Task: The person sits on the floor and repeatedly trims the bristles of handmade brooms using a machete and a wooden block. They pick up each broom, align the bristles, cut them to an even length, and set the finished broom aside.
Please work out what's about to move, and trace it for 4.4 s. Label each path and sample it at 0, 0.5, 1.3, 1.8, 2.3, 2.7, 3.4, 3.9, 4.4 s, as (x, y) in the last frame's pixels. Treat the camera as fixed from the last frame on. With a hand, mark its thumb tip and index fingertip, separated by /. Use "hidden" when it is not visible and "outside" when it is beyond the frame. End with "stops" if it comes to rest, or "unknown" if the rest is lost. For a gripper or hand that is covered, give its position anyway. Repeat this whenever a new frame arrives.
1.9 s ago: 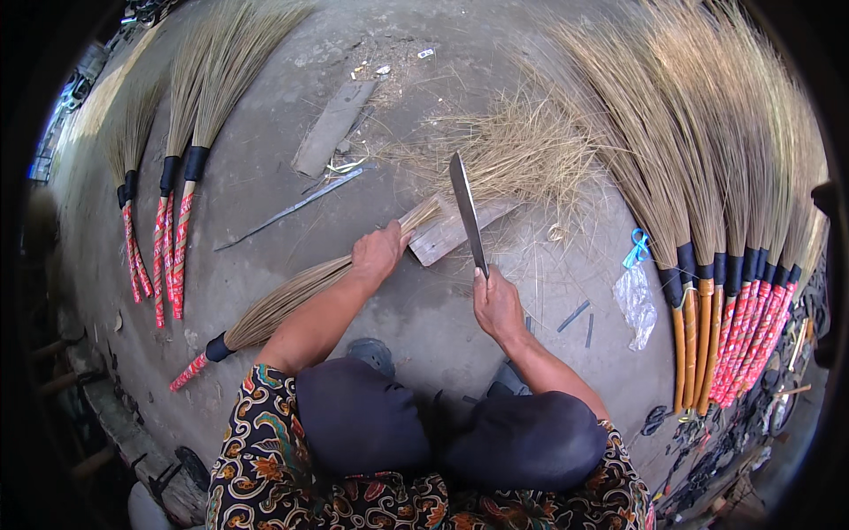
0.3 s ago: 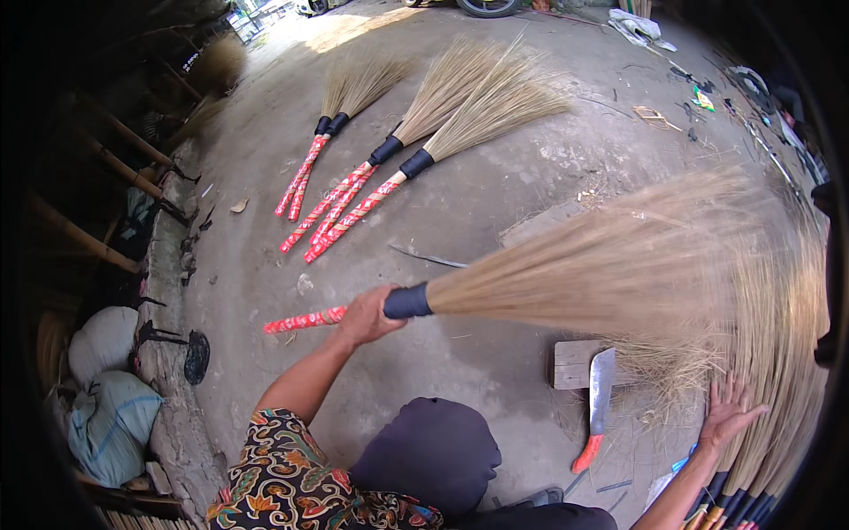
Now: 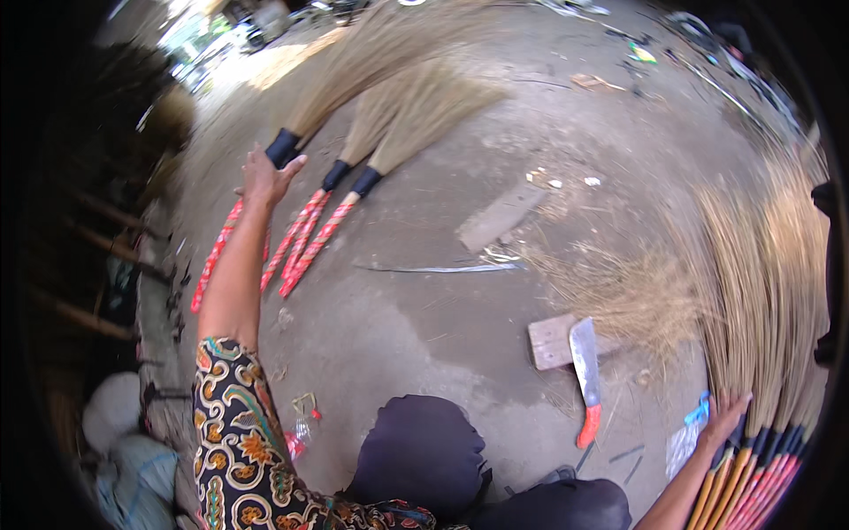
machete with orange-red handle: (588, 380) (588, 380) (588, 380) (588, 380) (588, 380) (588, 380) (588, 380) (583, 384) (655, 371)
broom with red patterned handle: (312, 109) (361, 147) stops
broom with orange handle and wide black binding: (719, 404) (719, 404) (725, 404) hidden hidden (681, 334) (582, 354) (478, 334) (422, 334)
left hand: (304, 162)/(268, 151) (435, 243)/(427, 223) (464, 279)/(462, 259) (581, 315)/(582, 290) (719, 381)/(717, 351) (686, 372)/(674, 303) (611, 379)/(595, 367) (552, 340)/(533, 335) (550, 336)/(519, 333)
right hand: (749, 395)/(742, 392) (709, 465)/(723, 471) (699, 462)/(721, 454) unknown

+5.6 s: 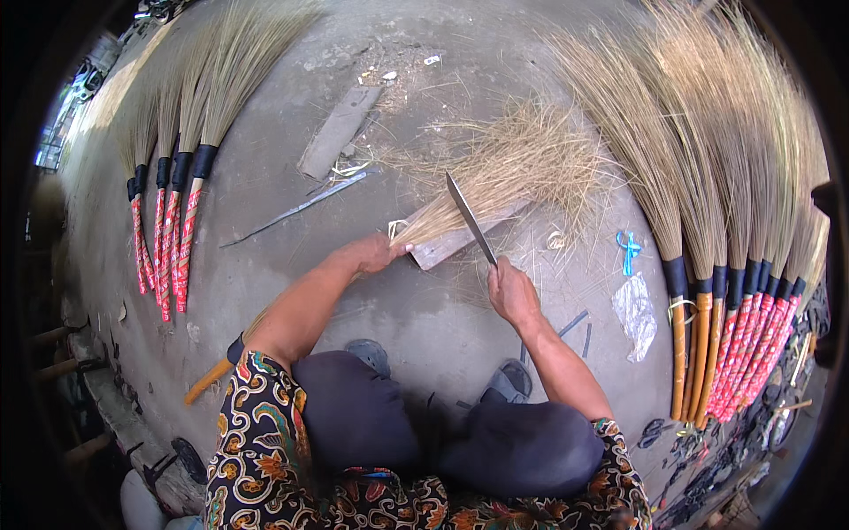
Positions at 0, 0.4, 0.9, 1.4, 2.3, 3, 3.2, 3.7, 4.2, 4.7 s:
machete with orange-red handle: (479, 236) (479, 233) (483, 228) (493, 221) (480, 246) (479, 260) (484, 255) (495, 265) stops
broom with orange handle and wide black binding: (302, 291) (296, 293) (307, 286) (309, 286) (312, 284) (312, 284) (315, 276) (375, 309) (355, 307) (235, 113)
left hand: (411, 248)/(391, 252) (412, 247)/(386, 252) (410, 245)/(381, 254) (407, 245)/(380, 253) (406, 246)/(380, 252) (405, 245)/(379, 252) (405, 244)/(386, 244) (410, 280)/(392, 206) (295, 352)/(285, 323) (230, 185)/(202, 169)
right hand: (493, 269)/(500, 271) (490, 254)/(499, 260) (491, 253)/(499, 260) (490, 262)/(495, 266) (485, 278)/(490, 285) (482, 287)/(488, 295) (486, 282)/(500, 278) (478, 258)/(470, 250) (611, 214)/(597, 211) (683, 288)/(681, 294)

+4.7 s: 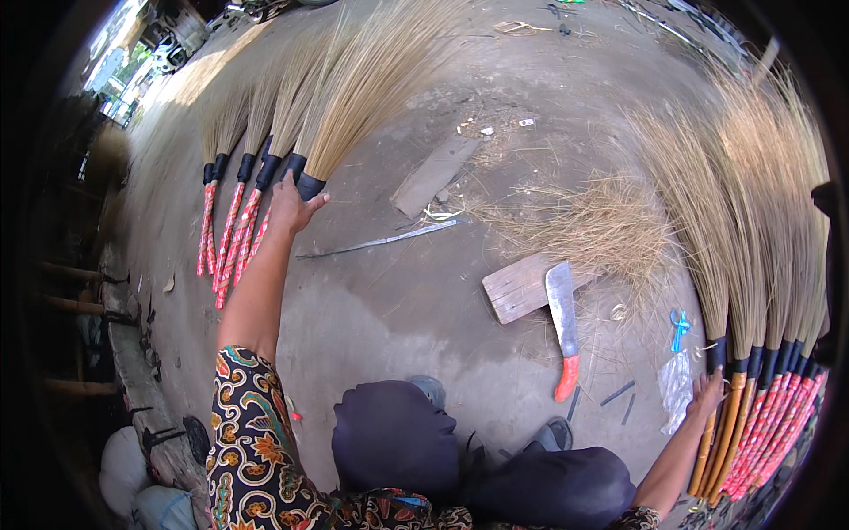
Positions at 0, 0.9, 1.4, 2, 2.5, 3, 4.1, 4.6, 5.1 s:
machete with orange-red handle: (565, 329) (565, 329) (565, 329) (565, 329) (565, 329) (565, 329) (582, 339) (545, 313) (549, 304)
broom with orange handle and wide black binding: (338, 132) (353, 143) stops
broom with collared orange handle and narrow black binding: (746, 323) (744, 331) (761, 341) hidden (686, 281) (596, 285) (373, 311) stops
left hand: (326, 201)/(299, 177) (335, 280)/(320, 264) (428, 264)/(423, 243) (701, 323)/(702, 283) (669, 308)/(644, 234) (651, 271)/(636, 254) (500, 287)/(474, 293) (500, 289)/(471, 291) (499, 296)/(474, 294)
right hand: (722, 366)/(718, 373) (724, 382)/(742, 378) (744, 403)/(767, 393) unknown

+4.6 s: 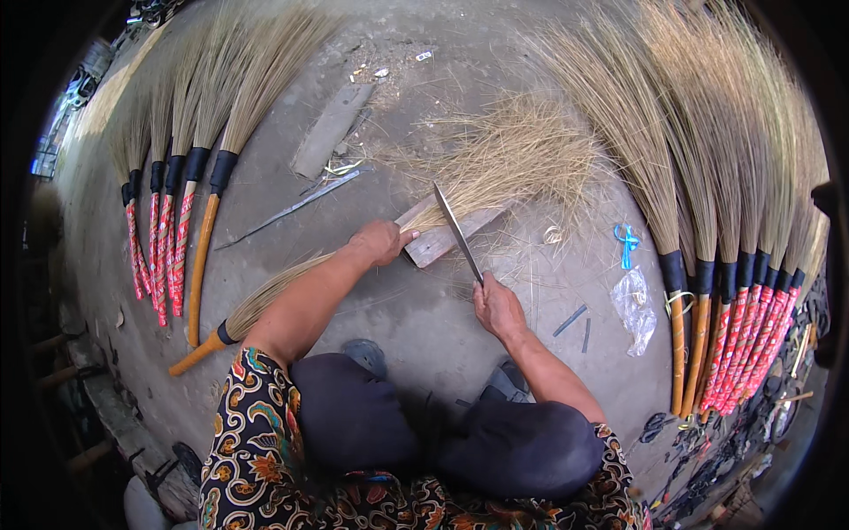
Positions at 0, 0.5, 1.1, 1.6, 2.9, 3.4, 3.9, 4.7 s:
machete with orange-red handle: (466, 249) (467, 239) (465, 234) (466, 241) (462, 250) (468, 231) (480, 240) (506, 261)
broom with collared orange handle and narrow black binding: (285, 285) (288, 287) (289, 290) (287, 289) (290, 280) (289, 280) (300, 282) (353, 271)
left hand: (416, 233)/(389, 241) (416, 240)/(392, 243) (415, 242)/(393, 243) (412, 238)/(391, 237) (411, 228)/(392, 230) (412, 229)/(392, 230) (418, 226)/(403, 216) (275, 348)/(259, 314)
right hand: (477, 283)/(486, 287) (479, 273)/(487, 277) (476, 269)/(486, 275) (475, 266)/(485, 272) (469, 277)/(479, 284) (473, 268)/(481, 274) (479, 258)/(497, 249) (554, 140)/(534, 137)

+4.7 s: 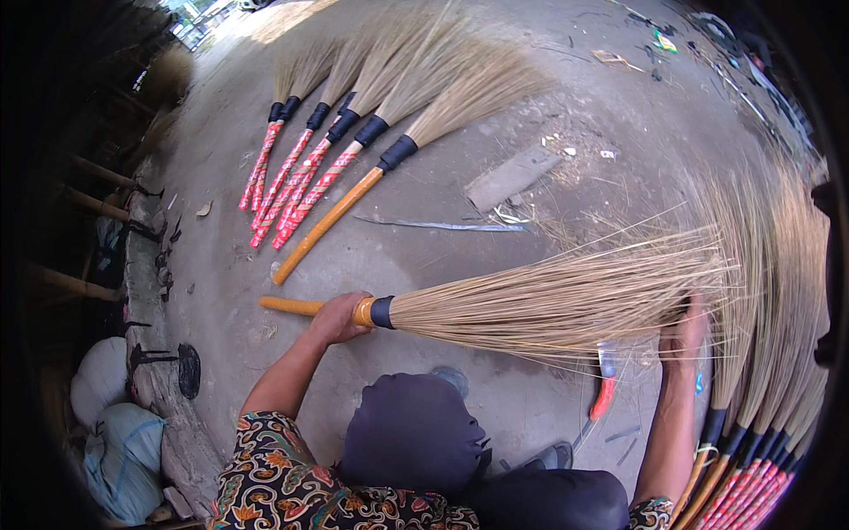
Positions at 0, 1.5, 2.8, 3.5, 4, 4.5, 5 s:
machete with orange-red handle: (606, 371) (606, 371) (606, 371) (606, 371) (606, 371) (599, 358) (613, 342)
broom with collared orange handle and narrow black binding: (471, 307) (420, 93) stops
broom with orange handle and wide black binding: (728, 371) (715, 376) (755, 247) (673, 348) (546, 346) (435, 293) (413, 290)
pale straw tie loop: (706, 453) (702, 447) (653, 371) (653, 371) (653, 371) (653, 371) hidden
left hand: (373, 335)/(375, 298) (436, 264)/(428, 244) (692, 276)/(673, 259) (722, 346)/(714, 314) (588, 353)/(583, 335) (541, 307)/(522, 301) (541, 305)/(520, 304)
right hand: (693, 285)/(679, 274) (690, 446)/(706, 445) (710, 363)/(725, 355) (638, 336)/(637, 309) (664, 320)/(650, 304) (586, 375)/(600, 370) (600, 382)/(601, 381)

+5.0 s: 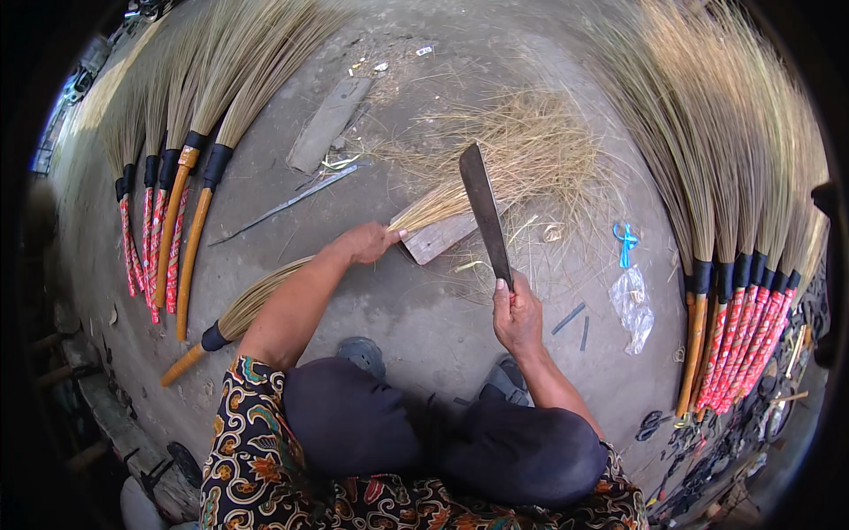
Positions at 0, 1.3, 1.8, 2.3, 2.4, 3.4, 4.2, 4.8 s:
machete with orange-red handle: (492, 238) (467, 207) (457, 239) (462, 234) (472, 217) (459, 236) (467, 234) (502, 220)
right hand: (502, 285)/(504, 283) (474, 252)/(481, 256) (471, 261)/(480, 268) (472, 265)/(480, 269) (476, 262)/(483, 266) (468, 266)/(477, 272) (468, 276)/(475, 284) (508, 244)/(514, 253)

